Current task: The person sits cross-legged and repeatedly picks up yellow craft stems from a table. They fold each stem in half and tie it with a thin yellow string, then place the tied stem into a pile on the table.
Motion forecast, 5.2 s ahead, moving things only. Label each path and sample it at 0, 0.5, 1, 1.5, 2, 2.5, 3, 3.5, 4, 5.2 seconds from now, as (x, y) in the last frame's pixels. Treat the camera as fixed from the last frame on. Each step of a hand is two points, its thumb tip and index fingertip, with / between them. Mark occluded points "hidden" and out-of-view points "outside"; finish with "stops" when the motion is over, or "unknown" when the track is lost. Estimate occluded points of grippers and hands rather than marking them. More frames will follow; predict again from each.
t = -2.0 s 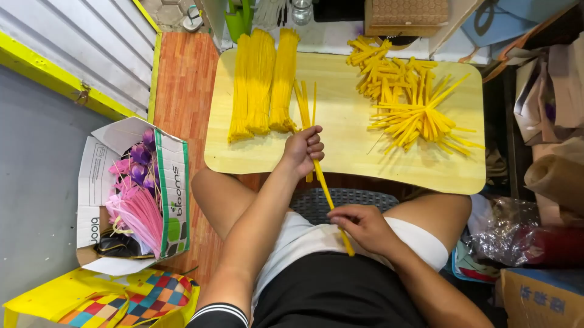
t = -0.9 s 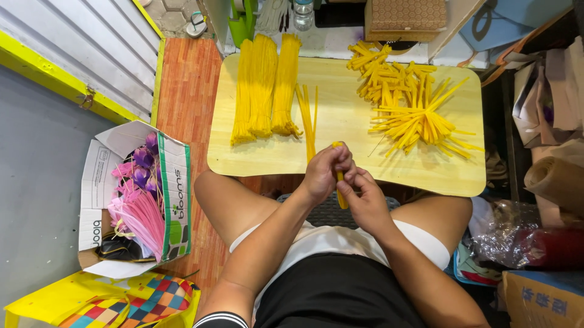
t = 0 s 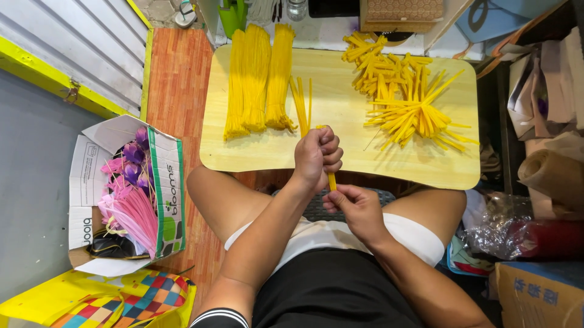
small bunch of yellow craft stems: (329, 169) (333, 181) (343, 163) (341, 167) (328, 168) (309, 148) (285, 136) (295, 133) (305, 132) (339, 144)
single yellow craft stem: (309, 113) (309, 113) (309, 113) (309, 113) (309, 113) (309, 113) (317, 104) (365, 78) (343, 136) (357, 150)
left hand: (326, 131)/(320, 142) (334, 142)/(328, 154) (345, 154)/(351, 159) (346, 151)/(349, 171) (327, 150)/(333, 168) (304, 150)/(309, 153) (285, 136)/(295, 136) (296, 130)/(305, 133) (300, 128)/(320, 123) (339, 143)/(357, 137)
right hand: (331, 191)/(328, 187) (346, 183)/(330, 183) (339, 178)/(336, 173) (341, 175)/(338, 171) (330, 180)/(330, 175) (320, 139)/(319, 133) (319, 97)/(323, 102) (369, 73)/(377, 73) (342, 134)/(340, 140) (355, 147)/(352, 149)

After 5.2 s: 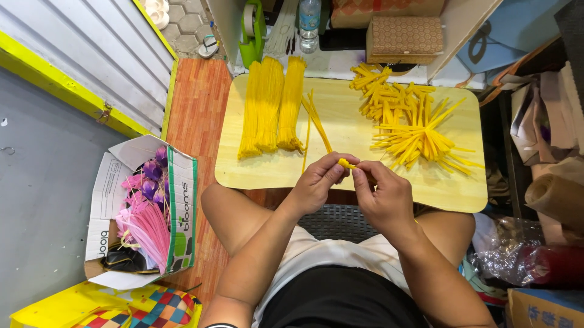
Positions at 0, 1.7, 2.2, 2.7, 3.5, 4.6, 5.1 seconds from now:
small bunch of yellow craft stems: (342, 164) (384, 195) (384, 198) hidden hidden hidden hidden
single yellow craft stem: (358, 169) (407, 218) (407, 221) (415, 227) (401, 189) (363, 190) (399, 164)
left hand: (342, 163)/(359, 159) (402, 182)/(406, 190) (401, 182)/(408, 189) (401, 187)/(406, 190) (333, 161)/(339, 166) (359, 189)/(364, 189) (370, 187)/(377, 187)

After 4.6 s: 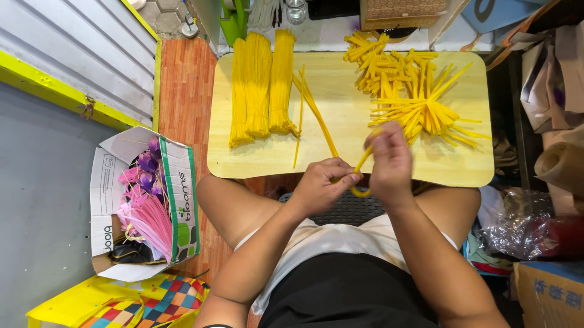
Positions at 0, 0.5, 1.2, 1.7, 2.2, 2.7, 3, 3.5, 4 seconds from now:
single yellow craft stem: (360, 178) (397, 149) (392, 151) (388, 152) (372, 220) (370, 158) (378, 189) (365, 150) (359, 151)
left hand: (356, 176)/(361, 175) (367, 175)/(374, 174) (343, 169)/(347, 164) (343, 166)/(344, 160) (353, 199)/(357, 198) (344, 178)/(348, 172) (351, 186)/(357, 187) (346, 180)/(349, 178) (362, 158)/(366, 150)
right hand: (378, 134)/(368, 142) (446, 110)/(439, 113) (354, 161)/(355, 161) (351, 157)/(344, 170) (362, 189)/(360, 192) (353, 170)/(352, 172) (351, 184)/(354, 180) (356, 174)/(358, 177) (360, 174)/(369, 158)

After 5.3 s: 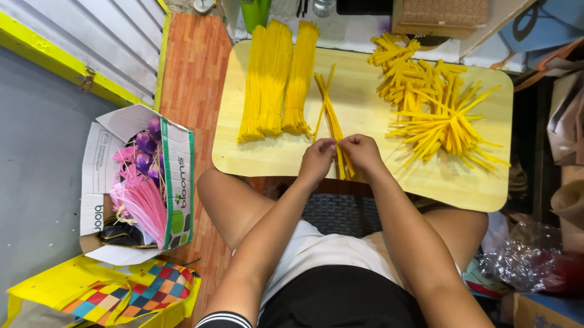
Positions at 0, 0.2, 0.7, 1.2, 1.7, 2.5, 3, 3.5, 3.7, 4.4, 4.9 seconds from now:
small bunch of yellow craft stems: (337, 130) (341, 132) (373, 117) (394, 127) (355, 192) (366, 194) (352, 184) (350, 179) (351, 179) (349, 182) (357, 198)
single yellow craft stem: (322, 111) (327, 111) (325, 119) (329, 125) stops
left hand: (335, 147)/(335, 143) (338, 145)/(334, 136) (327, 145)/(331, 140) (336, 148)/(335, 144) (337, 130)/(344, 129) (360, 165)/(366, 173) (344, 149)/(341, 156) (344, 144)/(341, 150) (343, 143)/(339, 150) (346, 140)/(340, 148) (357, 153)/(351, 161)
right hand: (338, 142)/(340, 145) (344, 145)/(344, 146) (382, 127)/(379, 123) (403, 136)/(400, 127) (365, 225)/(364, 214) (364, 196)/(359, 200) (359, 192)/(361, 178) (356, 194)/(345, 190) (356, 196)/(347, 187) (351, 200)/(348, 193) (369, 198)/(353, 199)

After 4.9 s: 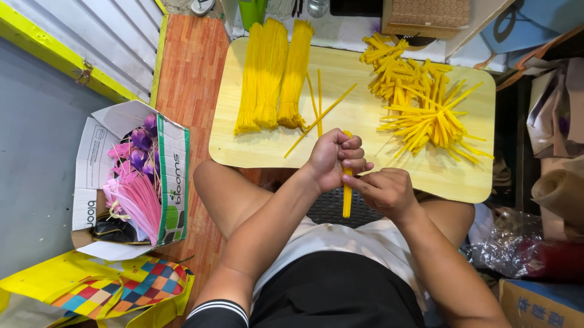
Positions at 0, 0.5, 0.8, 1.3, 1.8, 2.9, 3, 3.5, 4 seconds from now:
small bunch of yellow craft stems: (348, 177) (355, 160) (357, 158) (348, 160) (334, 167) (287, 125) (287, 123) (330, 129) (364, 143)
single yellow craft stem: (320, 118) (320, 118) (320, 118) (320, 118) (320, 118) (328, 105) (337, 100) (361, 160) (395, 171)
left hand: (348, 138)/(342, 147) (354, 145)/(363, 155) (359, 147)/(376, 159) (359, 136)/(369, 159) (342, 148)/(355, 161) (284, 125)/(294, 126) (284, 121)/(296, 122) (331, 127)/(347, 122) (366, 142)/(384, 135)
right hand: (360, 178)/(344, 180) (352, 173)/(348, 170) (351, 174)/(350, 170) (346, 169)/(348, 155) (333, 180)/(334, 176) (337, 86)/(337, 90) (344, 79)/(345, 77) (362, 163)/(357, 161) (381, 154)/(376, 153)

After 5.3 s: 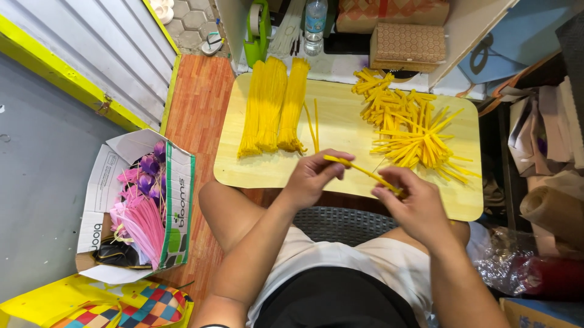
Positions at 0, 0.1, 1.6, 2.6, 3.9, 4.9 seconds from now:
single yellow craft stem: (376, 178) (374, 175) (372, 184) (398, 165) (403, 239) (397, 213)
left hand: (343, 167)/(352, 154) (330, 158)/(338, 148) (365, 193)/(367, 190) (352, 189)/(348, 199) (366, 208)/(363, 222) (363, 198)/(365, 206)
right hand: (377, 191)/(384, 172) (391, 194)/(395, 179) (399, 149)/(387, 150) (441, 135)/(451, 130) (376, 213)/(365, 212) (377, 196)/(375, 195)

